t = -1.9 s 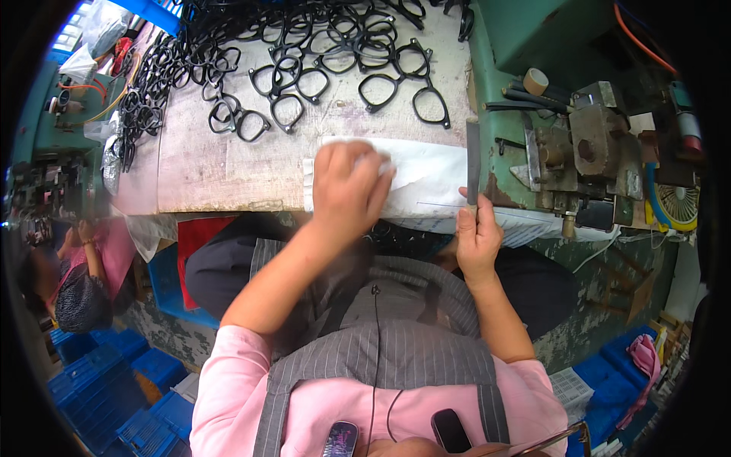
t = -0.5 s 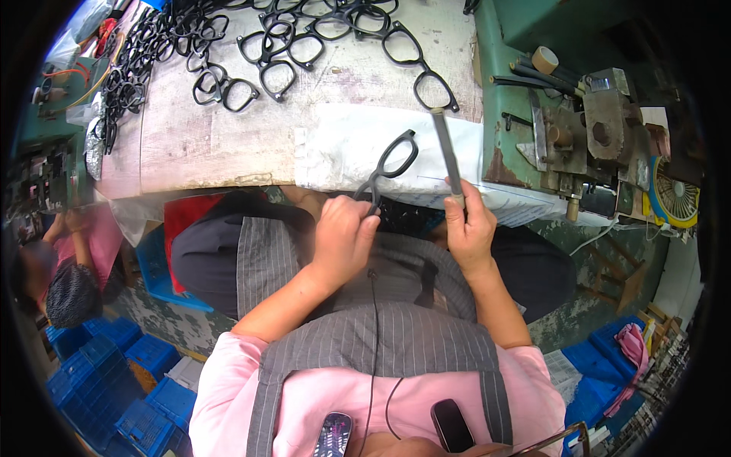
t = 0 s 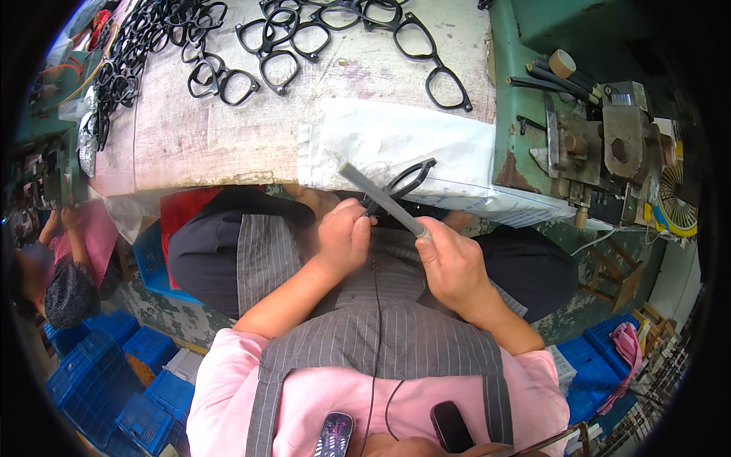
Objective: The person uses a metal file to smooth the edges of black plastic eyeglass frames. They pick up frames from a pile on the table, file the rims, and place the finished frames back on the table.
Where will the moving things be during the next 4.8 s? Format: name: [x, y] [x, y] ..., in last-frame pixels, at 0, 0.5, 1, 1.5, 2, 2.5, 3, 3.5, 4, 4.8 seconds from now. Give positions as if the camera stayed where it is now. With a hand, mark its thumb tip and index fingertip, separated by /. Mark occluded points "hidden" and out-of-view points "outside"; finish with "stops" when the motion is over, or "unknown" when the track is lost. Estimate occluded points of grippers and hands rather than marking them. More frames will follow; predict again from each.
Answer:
double-ended gray file with taped middle: [420, 233] [395, 213] [404, 233] [398, 224] [393, 207] [402, 230] [393, 207] [403, 228] [419, 213] [401, 230]
right hand: [417, 242]/[421, 220] [395, 228]/[409, 225] [397, 239]/[412, 236] [392, 229]/[406, 228] [393, 226]/[407, 225] [393, 233]/[407, 232] [393, 226]/[408, 225] [396, 233]/[411, 233] [412, 226]/[419, 196] [401, 237]/[404, 212]

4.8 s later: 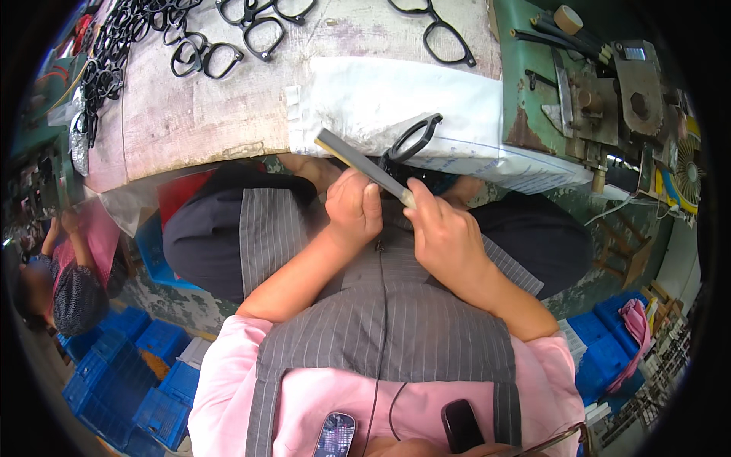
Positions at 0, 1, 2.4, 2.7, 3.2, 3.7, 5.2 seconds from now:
black plastic eyeglass frame: [386, 159] [386, 157] [261, 67] [257, 56] stops
double-ended gray file with taped middle: [407, 198] [413, 202] [453, 153] [459, 145] [394, 154] [314, 124] [319, 100]
left hand: [376, 181]/[374, 179] [377, 179]/[374, 182] [279, 92]/[270, 93] [284, 86]/[273, 74] [392, 172]/[398, 170] [314, 122]/[325, 125] [318, 98]/[338, 107]
right hand: [407, 205]/[409, 178] [410, 207]/[413, 186] [466, 159]/[429, 154] [466, 152]/[434, 146] [395, 186]/[385, 166] [509, 92]/[511, 89] [526, 91]/[524, 89]

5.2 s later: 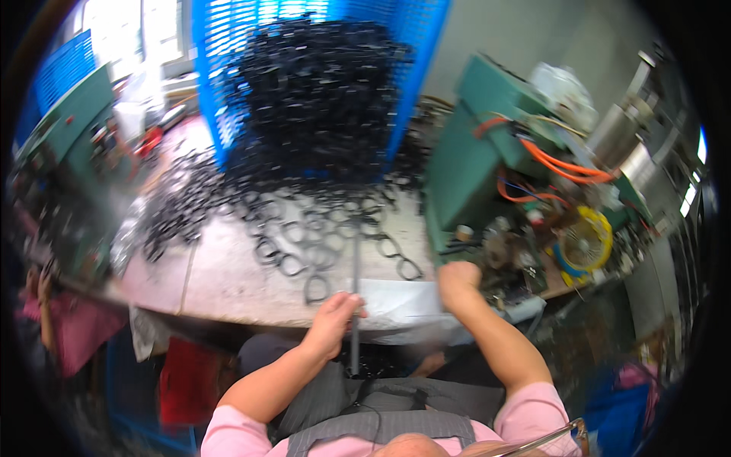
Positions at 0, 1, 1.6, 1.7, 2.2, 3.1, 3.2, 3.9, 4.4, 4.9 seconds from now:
double-ended gray file with taped middle: [355, 297] [370, 272] [372, 284] [372, 284] [377, 286] [375, 291] [374, 292] [372, 295] [370, 289] [373, 288]
flat steel blade: hidden [417, 261] [404, 273] [404, 274] [404, 280] [398, 290] [397, 292] [392, 297] [403, 286] [402, 283]
left hand: [357, 295]/[363, 302] [374, 273]/[376, 268] [370, 282]/[373, 280] [370, 282]/[373, 281] [376, 285]/[380, 287] [375, 291]/[373, 292] [375, 292]/[373, 294] [373, 298]/[369, 300] [371, 290]/[369, 291] [373, 288]/[372, 292]
right hand: [448, 280]/[448, 280] [409, 285]/[404, 281] [402, 295]/[403, 285] [403, 296]/[404, 286] [406, 299]/[404, 290] [406, 308]/[404, 303] [406, 310]/[403, 305] [397, 312]/[398, 308] [397, 301]/[400, 304] [394, 299]/[399, 310]

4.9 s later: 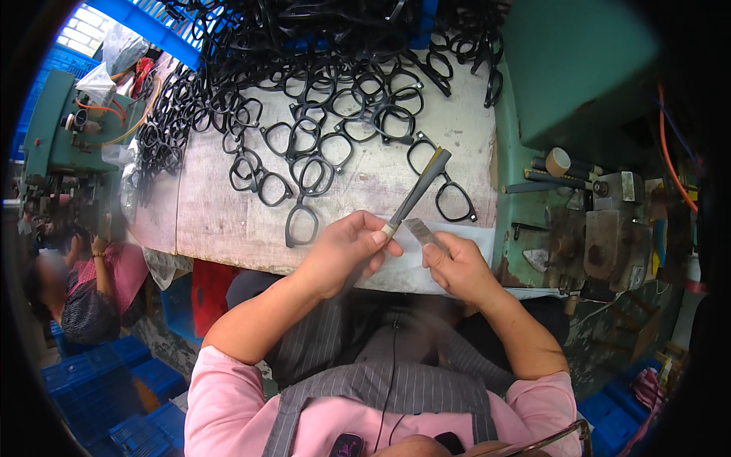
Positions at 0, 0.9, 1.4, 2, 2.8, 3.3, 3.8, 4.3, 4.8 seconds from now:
flat steel blade: [427, 238] [422, 245] [450, 224] [437, 221] [444, 217] [416, 238] [409, 240] stops
left hand: [385, 233]/[388, 232] [388, 241]/[386, 237] [386, 233]/[387, 224] [400, 255]/[401, 242] [401, 248]/[400, 231] [383, 230]/[389, 216] [386, 241]/[395, 239] [384, 248]/[382, 231] [382, 240]/[375, 219]
right hand: [420, 250]/[426, 264] [417, 256]/[422, 274] [433, 237]/[430, 241] [413, 239]/[416, 237] [421, 230]/[424, 232] [415, 248]/[425, 240] [423, 250]/[424, 250] [414, 251]/[421, 249] [405, 254]/[416, 255]

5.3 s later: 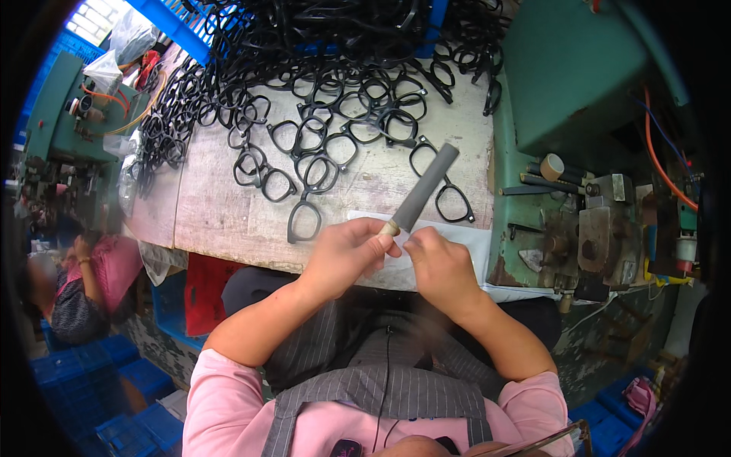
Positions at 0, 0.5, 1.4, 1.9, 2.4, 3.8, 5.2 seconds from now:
double-ended gray file with taped middle: [389, 230] [393, 231] [388, 228] [390, 232] [389, 233] [377, 276] [381, 266]
flat steel blade: [410, 238] [447, 214] [424, 228] [420, 235] [419, 234] [409, 268] [413, 262]
left hand: [386, 233]/[395, 234] [391, 238]/[394, 234] [380, 225]/[393, 234] [381, 230]/[397, 242] [383, 229]/[396, 241] [372, 281]/[381, 290] [377, 275]/[382, 286]
right hand: [411, 243]/[419, 241] [419, 228]/[420, 236] [425, 237]/[428, 252] [422, 244]/[429, 262] [423, 244]/[431, 260] [411, 274]/[426, 279] [409, 264]/[425, 283]

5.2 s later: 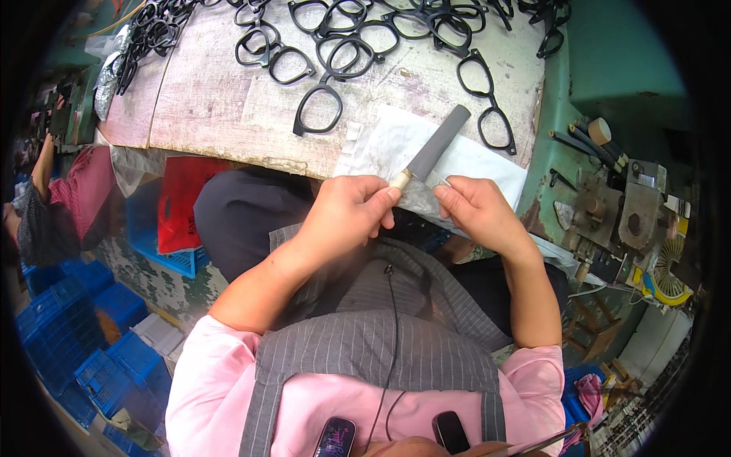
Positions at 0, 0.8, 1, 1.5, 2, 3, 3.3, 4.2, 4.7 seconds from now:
double-ended gray file with taped middle: [401, 182] [402, 177] [402, 175] [402, 178] [406, 174] [394, 158] [412, 169] stops
flat steel blade: [440, 184] [439, 182] [433, 188] [439, 183] [437, 188] [476, 158] [483, 150] [479, 165] [477, 165]
left hand: [395, 191]/[397, 205] [398, 191]/[390, 193] [399, 192]/[389, 194] [397, 189]/[392, 194] [404, 190]/[394, 187] [391, 172]/[394, 176] [405, 184]/[406, 183] [413, 192]/[399, 189] [412, 187]/[398, 181]
right hand: [437, 185]/[448, 211] [433, 182]/[442, 210] [440, 186]/[446, 218] [434, 189]/[443, 211] [439, 189]/[439, 220] [459, 173]/[464, 175] [438, 164]/[439, 159] [431, 170]/[434, 167] [432, 168]/[437, 169]

